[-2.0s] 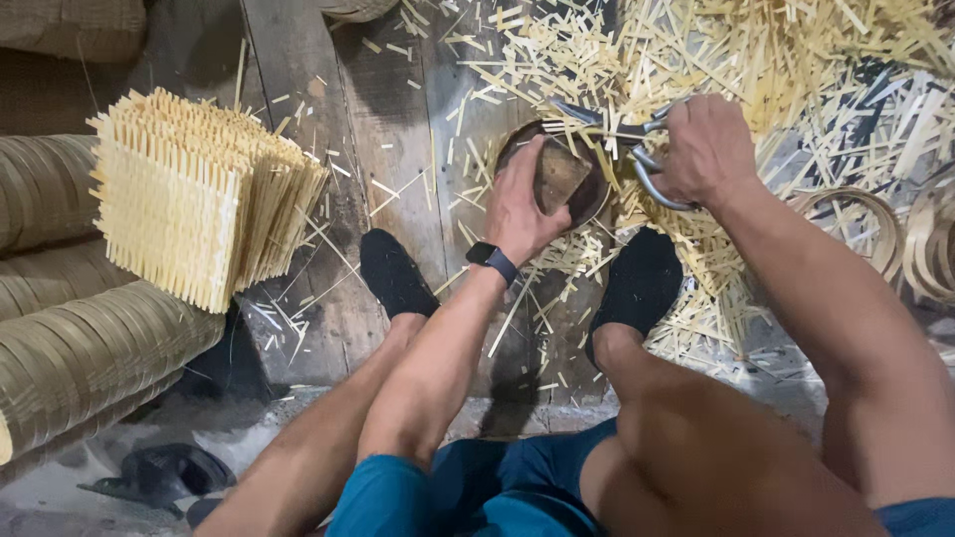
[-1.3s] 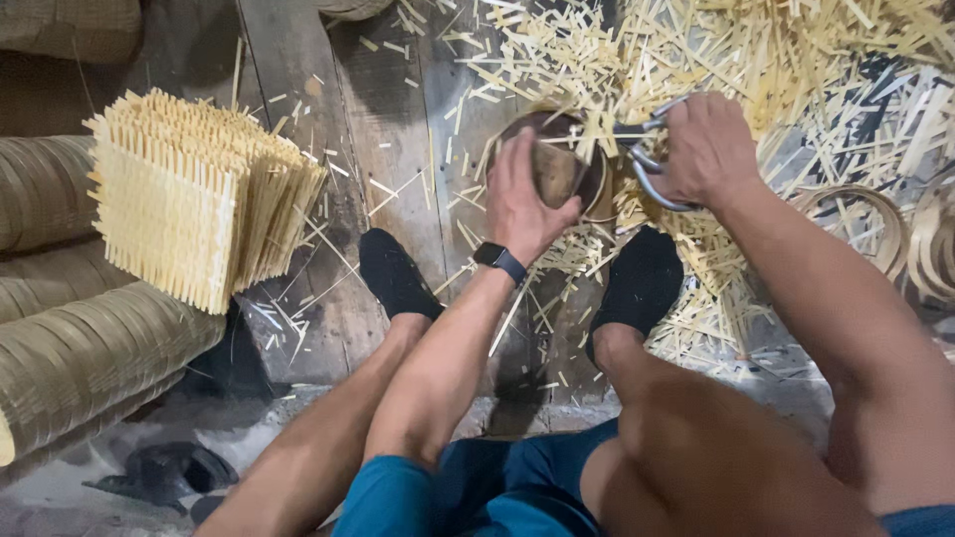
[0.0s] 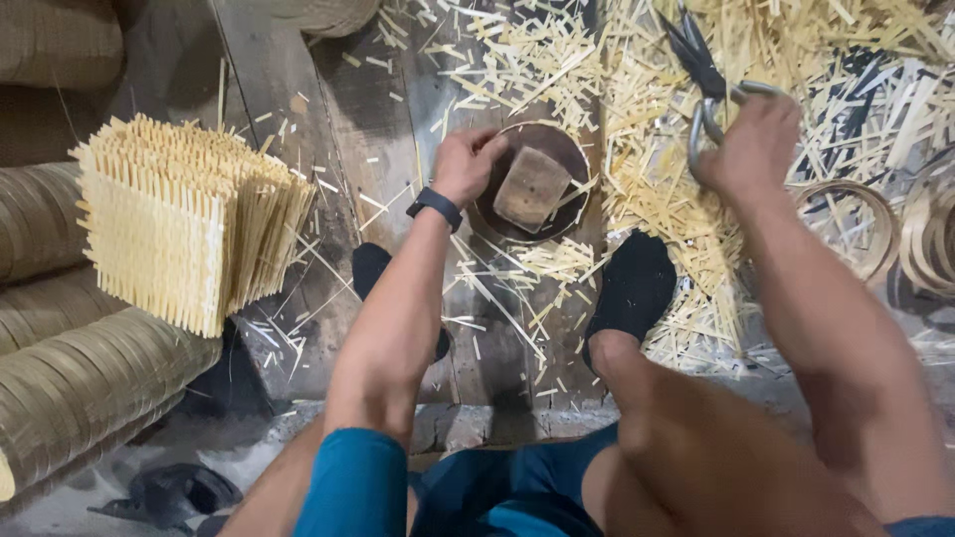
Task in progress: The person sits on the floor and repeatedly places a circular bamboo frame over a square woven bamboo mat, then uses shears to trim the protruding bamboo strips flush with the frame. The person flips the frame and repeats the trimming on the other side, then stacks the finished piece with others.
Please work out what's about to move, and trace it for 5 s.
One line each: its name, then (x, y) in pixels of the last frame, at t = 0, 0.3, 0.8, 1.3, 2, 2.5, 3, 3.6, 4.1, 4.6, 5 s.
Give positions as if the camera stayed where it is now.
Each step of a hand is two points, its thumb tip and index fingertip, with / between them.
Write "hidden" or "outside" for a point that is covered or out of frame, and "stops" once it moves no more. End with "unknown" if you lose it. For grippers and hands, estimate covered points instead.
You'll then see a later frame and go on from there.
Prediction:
round dark wooden mold: (531, 183) (562, 197) (557, 199) (555, 175) (574, 203) (700, 145) (702, 153) (696, 152) (689, 152) (693, 151) (537, 173)
round woven bamboo tray: (531, 180) (563, 192) (557, 198) (555, 181) (547, 188) (501, 188) (497, 169) (462, 68) hidden hidden hidden
left hand: (504, 140)/(498, 133) (542, 146)/(538, 136) (508, 201)/(505, 204) (515, 215)/(531, 221) (537, 205)/(526, 179) (450, 146)/(457, 174) (527, 230)/(536, 200) (465, 153)/(483, 128) unknown
right hand: (691, 136)/(730, 102) (601, 170)/(608, 167) (608, 198)/(611, 198) (604, 202)/(603, 211) (551, 226)/(595, 173) (665, 172)/(741, 113) (670, 173)/(747, 114) (663, 171)/(740, 108) (658, 171)/(734, 107) (658, 168)/(735, 102) (568, 171)/(567, 168)

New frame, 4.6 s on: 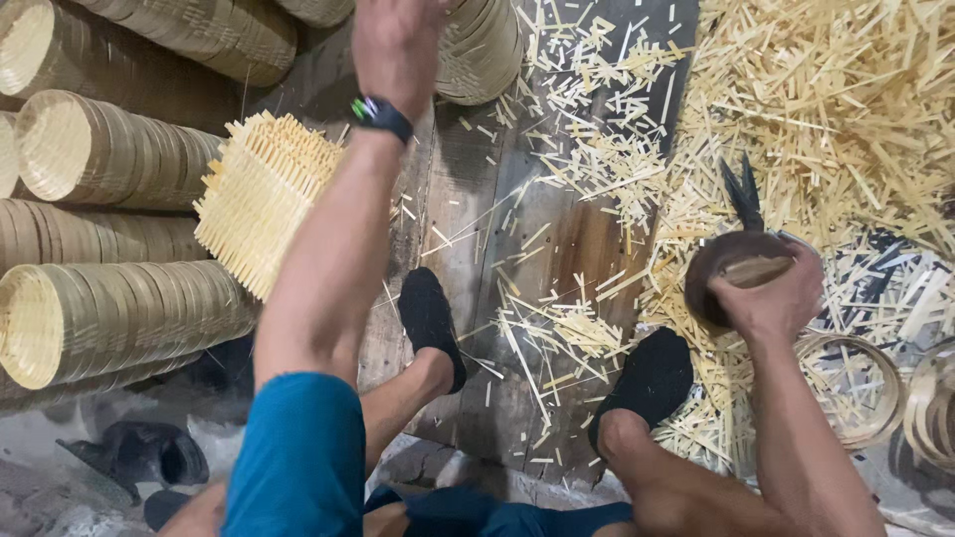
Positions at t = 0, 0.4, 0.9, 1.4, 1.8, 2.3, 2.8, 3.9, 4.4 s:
round dark wooden mold: (742, 277) (600, 257) (595, 253) (595, 253) (595, 253) hidden hidden hidden hidden
square woven bamboo mat: (261, 201) (261, 201) (263, 187) (283, 186) (263, 164) (592, 263) (598, 261) (585, 256) (585, 256)
thin bamboo ring: hidden hidden hidden hidden hidden (853, 395) (853, 395) (921, 381) (889, 281)
left hand: (430, 8)/outside (558, 231)/(556, 219) (311, 227)/(292, 222) (363, 226)/(320, 185) (269, 193)/(277, 206) (587, 337)/(609, 307) (542, 261)/(529, 242) (521, 237)/(497, 205) (595, 252)/(592, 231)
right hand: (710, 282)/(788, 247) (632, 261)/(629, 259) (652, 295)/(646, 296) (648, 298)/(645, 300) (651, 296)/(646, 299) (640, 281)/(646, 269) (645, 285)/(653, 271) (863, 354)/(880, 354) outside

